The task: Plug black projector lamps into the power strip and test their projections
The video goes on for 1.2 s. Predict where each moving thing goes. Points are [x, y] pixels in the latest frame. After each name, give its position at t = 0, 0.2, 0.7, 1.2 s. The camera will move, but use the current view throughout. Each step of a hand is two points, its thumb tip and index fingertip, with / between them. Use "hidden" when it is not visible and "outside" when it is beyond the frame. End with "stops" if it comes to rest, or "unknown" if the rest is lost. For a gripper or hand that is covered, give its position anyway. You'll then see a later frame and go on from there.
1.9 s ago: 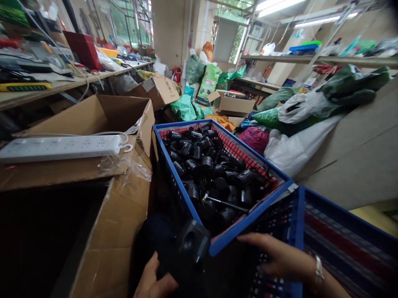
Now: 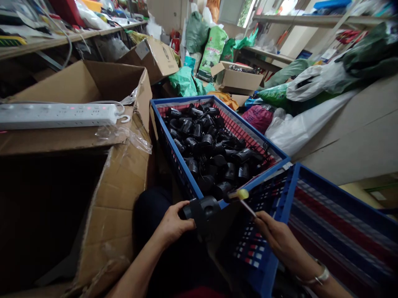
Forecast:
black projector lamp: [203, 211] [202, 213] [203, 217] [196, 200]
small yellow-tipped mallet: [248, 208] [241, 214] [241, 219] [249, 196]
left hand: [196, 222]/[195, 205] [196, 223]/[195, 206] [198, 224]/[196, 206] [186, 202]/[186, 202]
right hand: [255, 220]/[254, 226] [246, 222]/[250, 230] [252, 223]/[257, 232] [248, 208]/[245, 206]

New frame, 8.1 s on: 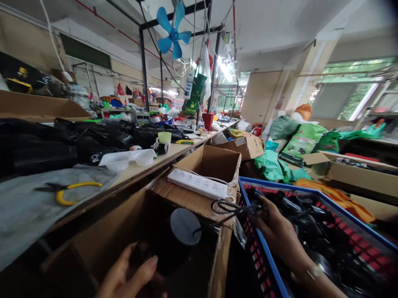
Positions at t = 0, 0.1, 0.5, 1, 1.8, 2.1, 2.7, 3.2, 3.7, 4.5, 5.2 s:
black projector lamp: [182, 238] [180, 232] [174, 219] [174, 221] [173, 208] stops
right hand: [252, 215]/[252, 203] [242, 198]/[239, 194] [207, 174]/[206, 179] [203, 176]/[206, 180] stops

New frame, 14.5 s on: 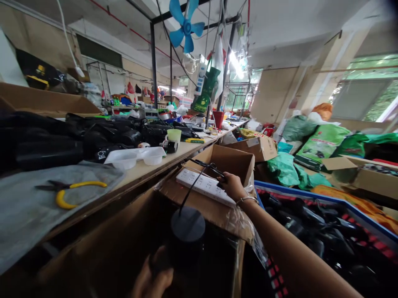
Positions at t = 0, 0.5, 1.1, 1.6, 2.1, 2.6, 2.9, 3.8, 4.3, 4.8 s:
black projector lamp: [187, 236] [190, 239] [185, 230] [177, 227] [176, 227] [177, 227] stops

